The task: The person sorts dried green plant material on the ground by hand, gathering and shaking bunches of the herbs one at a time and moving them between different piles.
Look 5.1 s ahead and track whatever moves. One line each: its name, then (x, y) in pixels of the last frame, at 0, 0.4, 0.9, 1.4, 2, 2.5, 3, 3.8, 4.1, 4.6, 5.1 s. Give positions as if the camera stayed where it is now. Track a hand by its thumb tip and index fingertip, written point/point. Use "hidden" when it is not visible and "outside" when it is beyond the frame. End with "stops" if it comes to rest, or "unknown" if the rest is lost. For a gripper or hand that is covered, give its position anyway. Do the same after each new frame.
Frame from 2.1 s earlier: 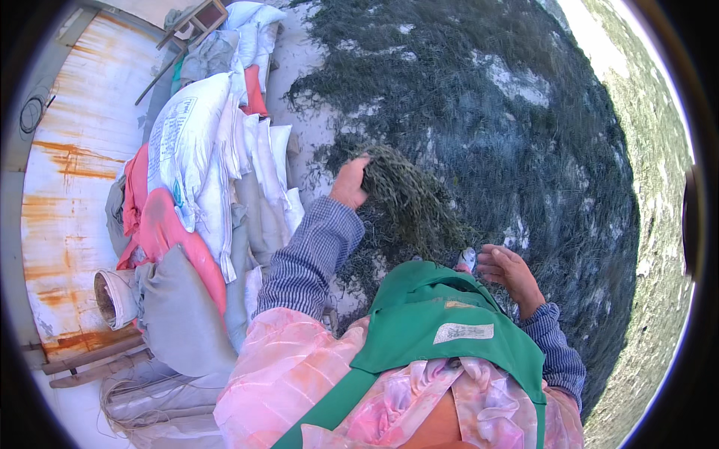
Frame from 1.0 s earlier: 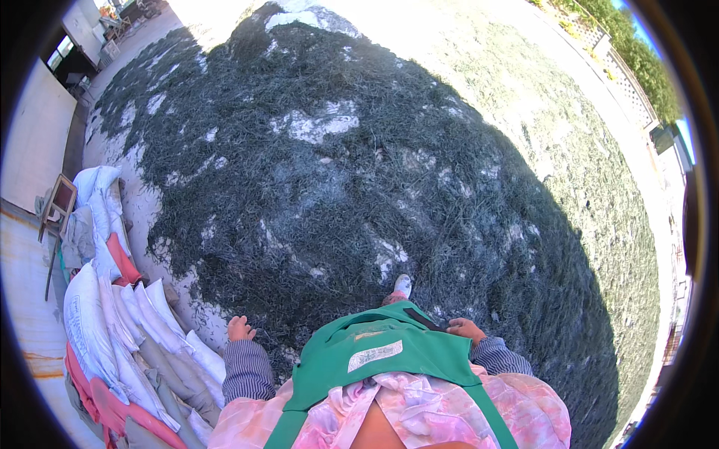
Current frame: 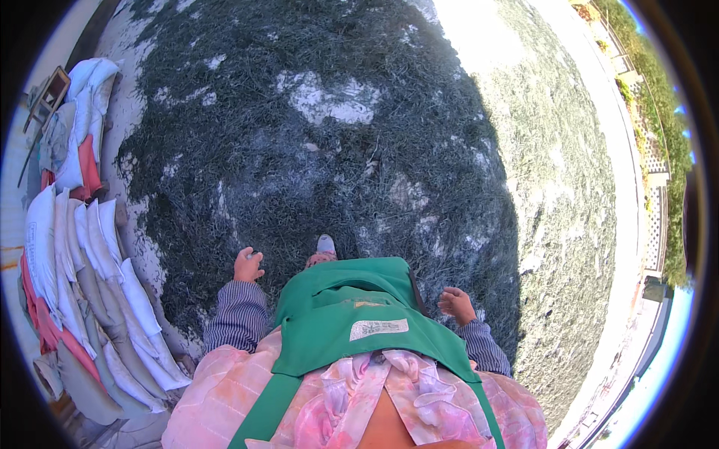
bunch of dried green herbs: hidden hidden hidden (323, 129) (359, 118) (355, 109) (374, 153) (365, 166) (364, 177) (361, 187) (361, 193)
left hand: (259, 255)/(251, 250) (279, 246)/(270, 244) (356, 203)/(347, 198) (354, 198)/(347, 191) (357, 180)/(352, 175) (358, 183)/(352, 179) (360, 187)/(355, 185) (368, 181)/(371, 180) (367, 189)/(369, 191) (358, 197)/(360, 197) (349, 195)/(349, 192)
right hand: (444, 295)/(444, 290) (448, 224)/(447, 222) (368, 149)/(366, 146) (323, 142)/(323, 134) (368, 115)/(366, 120) (362, 103)/(363, 98) (383, 160)/(383, 156) (408, 181)/(406, 191) (381, 134)/(376, 134) (358, 166)/(359, 158) (391, 186)/(391, 187)

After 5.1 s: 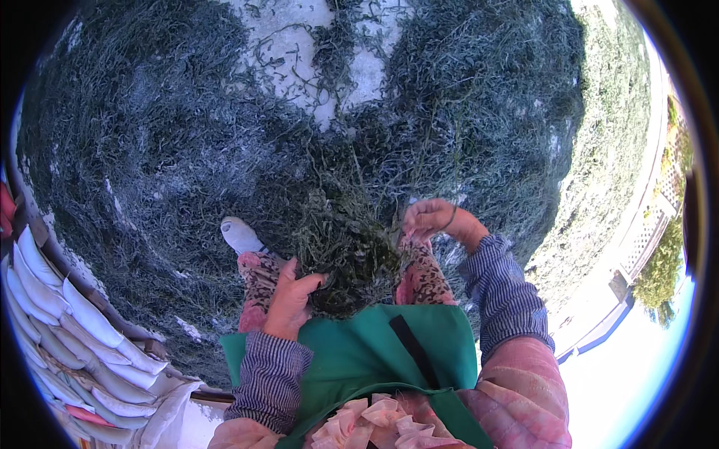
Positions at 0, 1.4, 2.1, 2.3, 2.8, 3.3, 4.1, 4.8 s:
bunch of dried green herbs: (348, 247) hidden hidden hidden (146, 413) hidden hidden hidden
bunch of dried green herbs: hidden hidden hidden hidden (625, 296) (581, 295) (561, 0) hidden

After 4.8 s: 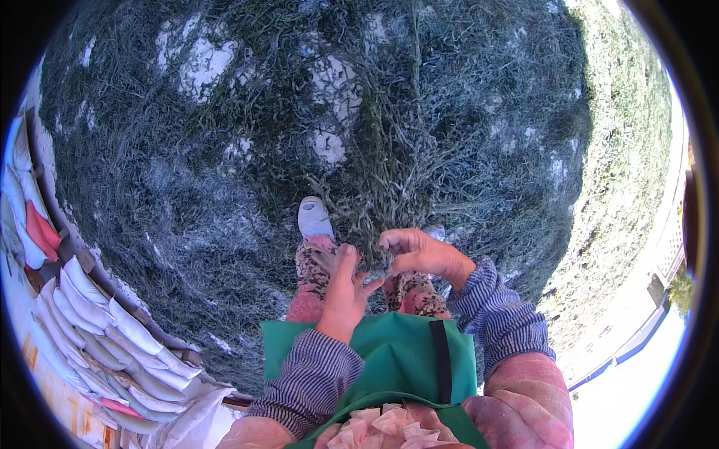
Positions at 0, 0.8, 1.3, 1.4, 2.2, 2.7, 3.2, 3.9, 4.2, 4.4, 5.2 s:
bunch of dried green herbs: (380, 208) (454, 117) (453, 153) (470, 190) (467, 165) hidden hidden hidden hidden hidden hidden
bunch of dried green herbs: hidden hidden hidden hidden hidden (447, 170) (474, 212) (586, 147) hidden hidden hidden
left hand: (351, 258)/(357, 249) (348, 249)/(322, 224) (389, 255)/(376, 231) (396, 250)/(382, 230) (428, 311)/(439, 281) (391, 265)/(385, 240) (391, 259)/(385, 242) (377, 351)/(373, 329) (329, 331)/(323, 313) (312, 333)/(308, 316) (240, 333)/(235, 313)
right hand: (386, 269)/(379, 258) (496, 131)/(485, 125) (465, 192)/(465, 184) (481, 239)/(471, 219) (527, 71)/(513, 61) (446, 190)/(462, 167) (516, 230)/(506, 220) (636, 187)/(627, 176) (422, 221)/(432, 181) (268, 237)/(258, 199) (214, 237)/(217, 222)

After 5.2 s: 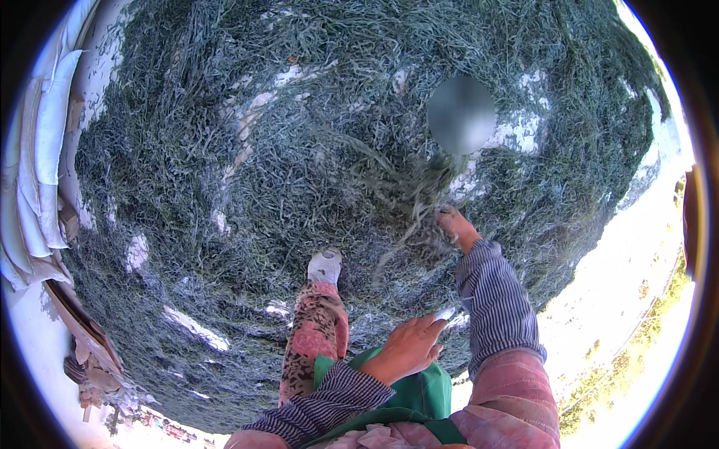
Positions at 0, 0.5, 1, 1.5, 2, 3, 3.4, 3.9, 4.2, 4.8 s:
bunch of dried green herbs: (418, 196) (411, 174) (479, 227) (452, 257) (460, 307) hidden hidden hidden hidden hidden
bunch of dried green herbs: hidden hidden hidden hidden hidden hidden (447, 225) (489, 252) (495, 215) hidden
left hand: (437, 344)/(442, 322) (441, 351)/(445, 325) (465, 345)/(467, 322) (468, 321)/(458, 300) (469, 362)/(475, 339) (450, 333)/(436, 302) (448, 336)/(438, 308) (455, 335)/(446, 310) (456, 354)/(453, 327) (449, 373)/(455, 349)
right hand: (430, 225)/(429, 211) (411, 158)/(419, 152) (540, 251)/(516, 230) (499, 382)/(484, 363) (489, 303)/(477, 297) (505, 216)/(514, 203) (479, 233)/(479, 228) (512, 265)/(512, 254) (507, 231)/(510, 224) (437, 221)/(411, 194)

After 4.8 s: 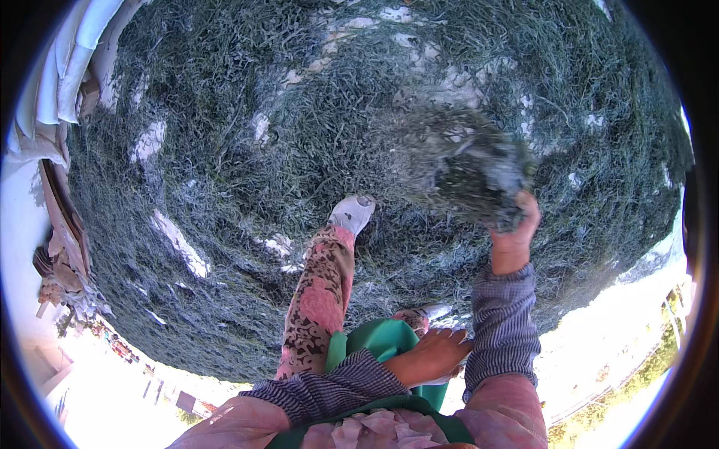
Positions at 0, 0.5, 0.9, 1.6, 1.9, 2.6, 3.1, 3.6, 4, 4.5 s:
bunch of dried green herbs: (474, 171) (550, 159) hidden hidden hidden hidden hidden hidden hidden hidden
bunch of dried green herbs: hidden hidden hidden hidden hidden (472, 189) (534, 274) hidden hidden hidden
bunch of dried green herbs: hidden hidden hidden hidden hidden hidden hidden (334, 170) (300, 291) (302, 319)
left hand: (454, 367)/(468, 343) (464, 362)/(480, 338) (472, 360)/(488, 334) (450, 368)/(465, 349) (454, 366)/(468, 347) (446, 364)/(455, 351) (376, 361)/(378, 342) (323, 329)/(318, 305) (266, 297)/(284, 290) (303, 366)/(318, 350)
right hand: (513, 195)/(494, 162) (570, 194)/(567, 171) (577, 156)/(572, 144) (351, 122)/(353, 113) (405, 91)/(428, 79) (505, 207)/(487, 183) (530, 301)/(525, 289) (330, 200)/(361, 173) (311, 346)/(303, 314) (396, 230)/(400, 228)

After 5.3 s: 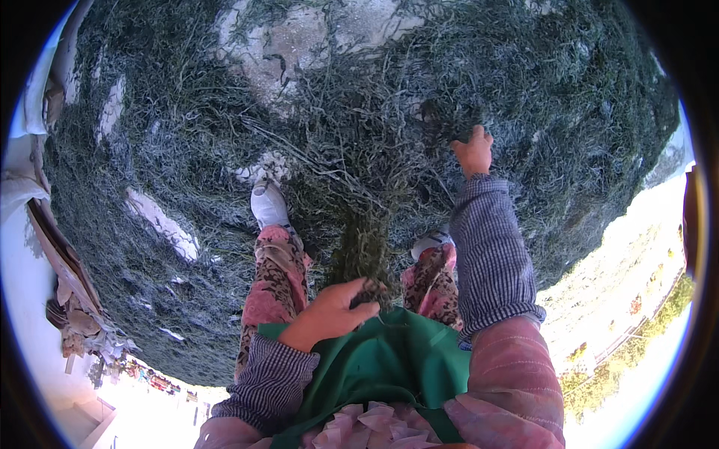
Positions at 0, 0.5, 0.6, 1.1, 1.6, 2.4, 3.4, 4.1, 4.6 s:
bunch of dried green herbs: (365, 241) (348, 214) (351, 219) (360, 214) (369, 206) (613, 377) outside outside outside
left hand: (373, 305)/(375, 286) (354, 262)/(349, 238) (357, 270)/(352, 243) (366, 261)/(358, 234) (349, 258)/(329, 227) unknown
right hand: (456, 141)/(468, 132) (471, 175)/(480, 154) (464, 153)/(478, 133) (447, 121)/(464, 88) (399, 217)/(401, 197) (622, 417)/(628, 400) outside outside unknown

